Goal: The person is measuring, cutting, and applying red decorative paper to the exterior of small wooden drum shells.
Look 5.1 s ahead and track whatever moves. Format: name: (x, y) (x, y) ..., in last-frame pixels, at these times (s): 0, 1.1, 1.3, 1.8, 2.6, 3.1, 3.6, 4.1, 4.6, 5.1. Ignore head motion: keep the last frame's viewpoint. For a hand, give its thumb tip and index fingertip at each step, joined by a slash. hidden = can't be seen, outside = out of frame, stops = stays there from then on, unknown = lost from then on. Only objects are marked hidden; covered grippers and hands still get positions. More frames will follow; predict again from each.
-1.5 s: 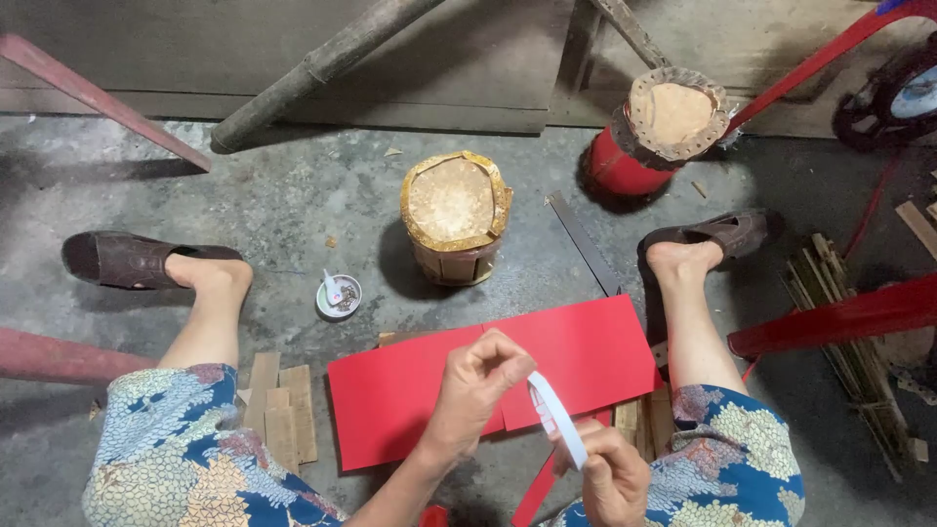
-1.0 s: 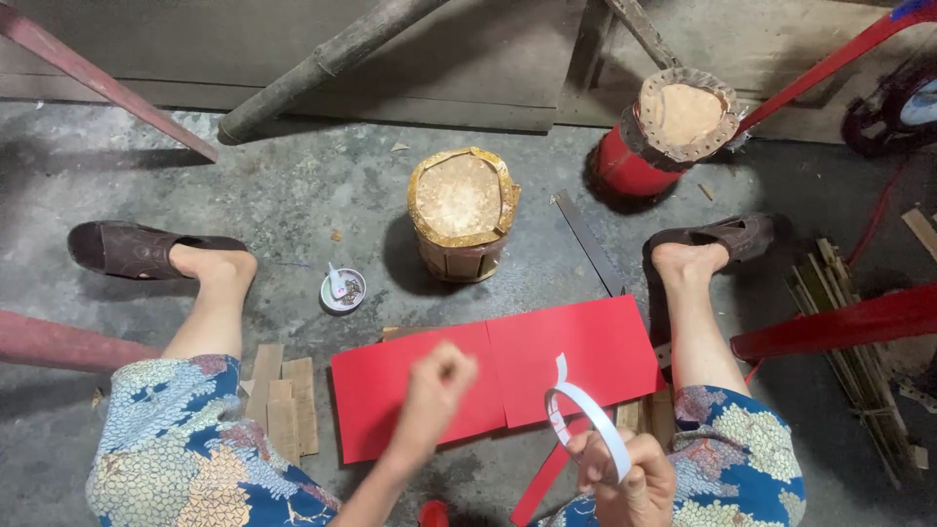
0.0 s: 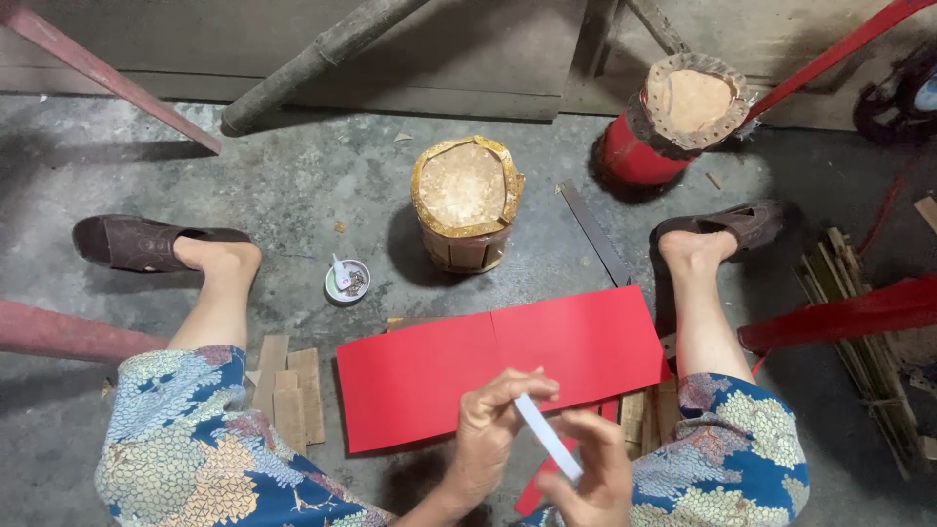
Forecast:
roll of white double-sided tape: (550, 438) (559, 400) (550, 386) (527, 392) (521, 409) (516, 402) hidden hidden hidden hidden
left hand: (542, 406)/(548, 392) (508, 374)/(507, 358) (503, 355)/(510, 362) (504, 359)/(506, 362) (490, 320)/(487, 326) (490, 319)/(485, 326) (489, 318)/(485, 326) (489, 318)/(485, 324) stops
right hand: (529, 475)/(563, 416) (581, 391)/(565, 384) (554, 397)/(551, 381) (526, 397)/(538, 367) (518, 415)/(521, 385) (516, 414)/(513, 387) (515, 412)/(514, 387) (514, 409)/(513, 385) (517, 410)/(517, 386) (520, 419)/(510, 381)

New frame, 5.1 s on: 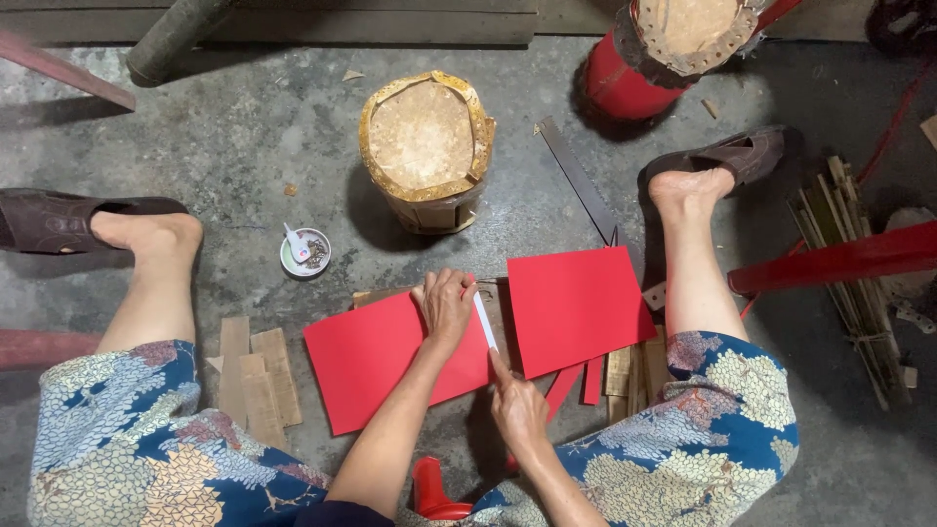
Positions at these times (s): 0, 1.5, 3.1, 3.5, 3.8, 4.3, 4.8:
red paper sheet: (398, 357) (403, 354) (402, 358) (408, 335) (411, 326) (409, 333) (411, 334)
red paper sheet: (580, 309) (580, 309) (580, 309) (580, 309) (580, 309) (597, 300) (668, 306)
left hand: (474, 284)/(468, 287) (478, 363)/(496, 335) (473, 381)/(507, 353) (466, 386)/(501, 346) (466, 377)/(487, 333) (463, 384)/(486, 334) (466, 393)/(488, 337)
right hand: (510, 387)/(498, 350) (508, 385)/(503, 361) (732, 156)/(724, 140) (735, 143)/(722, 146) (719, 131)/(709, 135) stops

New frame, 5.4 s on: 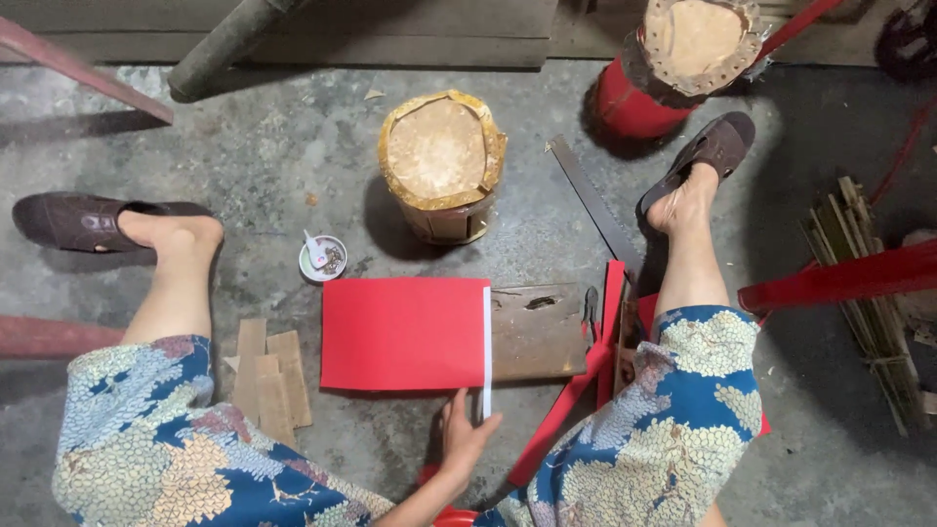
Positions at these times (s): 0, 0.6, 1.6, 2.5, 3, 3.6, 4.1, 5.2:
roll of white double-sided tape: (485, 405) (471, 396) (421, 397) (415, 396) (414, 395) (421, 399) (421, 400) (414, 433)
red paper sheet: (407, 334) (399, 317) (383, 304) (380, 300) (377, 298) (387, 301) (388, 299) (390, 286)
black-handled scissors: (627, 325) (848, 413) (516, 436) (506, 423) (502, 422) (488, 417) (487, 419) (535, 331)
left hand: (499, 421)/(464, 386) (478, 399)/(480, 384) (431, 400)/(425, 376) (427, 400)/(417, 371) (428, 399)/(414, 367) (435, 407)/(420, 370) (435, 408)/(421, 368) (427, 350)/(441, 327)
right hand: (701, 146)/(685, 155) (780, 444)/(807, 403) (517, 443)/(533, 462) (509, 433)/(535, 446) (511, 433)/(539, 445) (497, 426)/(524, 442) (506, 432)/(533, 441) (552, 358)/(577, 344)

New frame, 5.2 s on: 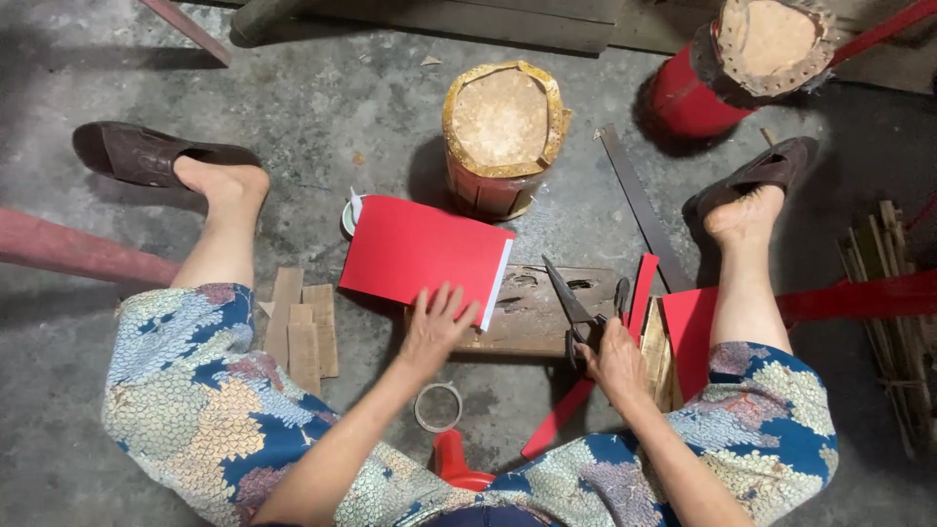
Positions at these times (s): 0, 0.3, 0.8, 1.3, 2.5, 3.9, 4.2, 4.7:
red paper sheet: (427, 259) (423, 267) (425, 301) (425, 301) (461, 310) (518, 333) (522, 345) (535, 320)
black-handled scissors: (578, 318) (584, 312) (545, 251) stops
left hand: (458, 326)/(475, 306) (463, 321)/(470, 311) (474, 365)/(488, 332) (486, 342)/(496, 320) (525, 279)/(526, 279) (485, 257)/(487, 277) (494, 282)/(512, 276) (520, 307)/(539, 290)
right hand: (580, 348)/(607, 336) (582, 347)/(607, 338) (529, 373)/(514, 337) (516, 365)/(499, 329) (523, 292)/(529, 277) (608, 328)/(615, 344) (632, 335)/(628, 342) (606, 334)/(620, 312)

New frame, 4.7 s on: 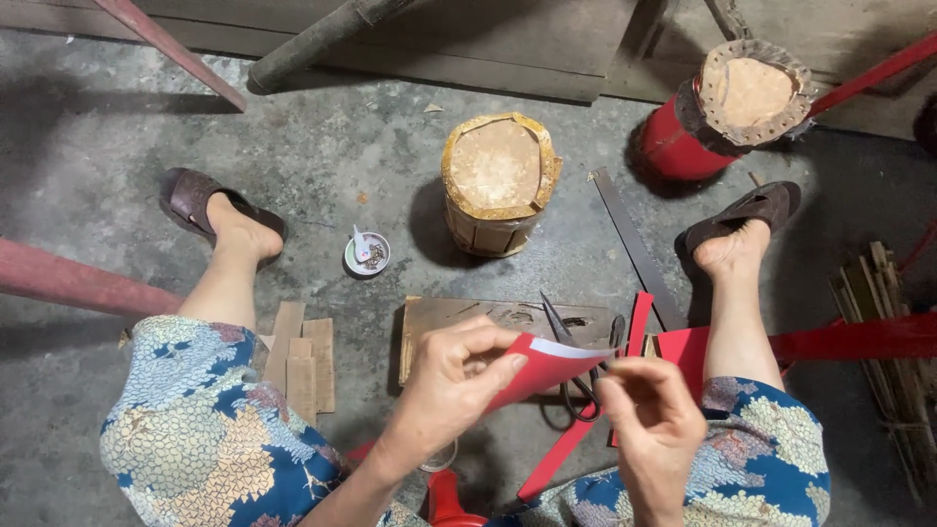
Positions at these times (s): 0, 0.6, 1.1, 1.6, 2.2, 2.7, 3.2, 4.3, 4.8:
red paper sheet: (534, 372) (532, 379) (503, 392) (529, 380) (536, 377) (536, 376) (540, 373) (548, 371) (545, 379)
left hand: (520, 361)/(538, 345) (531, 378)/(550, 356) (536, 385)/(556, 362) (534, 387)/(553, 364) (535, 386)/(554, 366) (535, 388)/(555, 365) (530, 374)/(543, 353) (539, 381)/(552, 360) (540, 390)/(553, 370)
right hand: (605, 386)/(619, 364) (554, 377)/(553, 346) (558, 377)/(558, 355) (559, 382)/(560, 356) (558, 381)/(557, 358) (558, 380)/(557, 360) (562, 382)/(562, 368) (561, 377)/(559, 374) (564, 388)/(564, 386)

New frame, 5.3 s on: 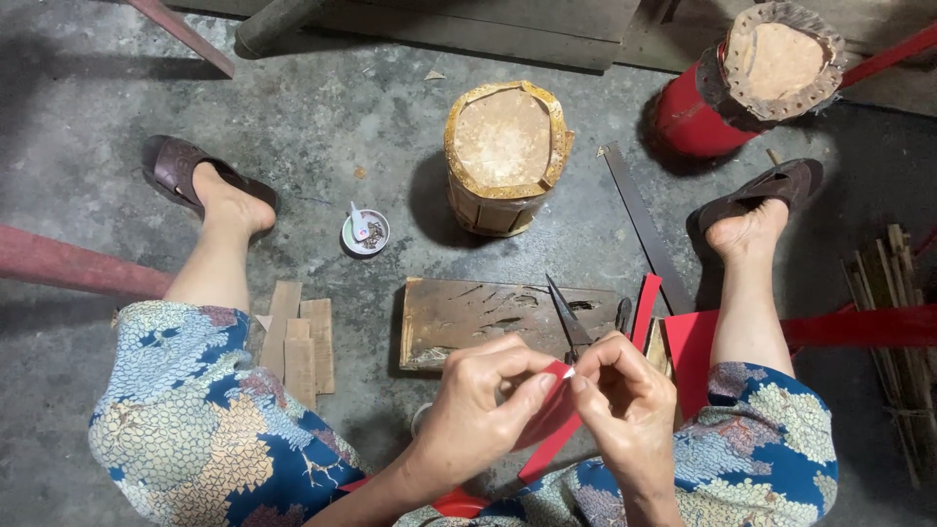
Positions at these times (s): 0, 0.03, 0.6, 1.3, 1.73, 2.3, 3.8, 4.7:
red paper sheet: (549, 403) (548, 403) (561, 357) (557, 393) (528, 379) (579, 387) (486, 404) (489, 391)
left hand: (547, 382)/(561, 376) (546, 382)/(560, 375) (559, 389)/(570, 388) (552, 377)/(559, 374) (513, 343)/(521, 344) (527, 370)/(516, 318) (497, 348)/(515, 330) (482, 349)/(502, 331)
right hand: (573, 385)/(578, 384) (573, 386)/(580, 380) (590, 359)/(577, 377) (583, 373)/(573, 360) (589, 371)/(587, 373) (606, 362)/(595, 354) (582, 345)/(594, 334) (594, 380)/(610, 369)

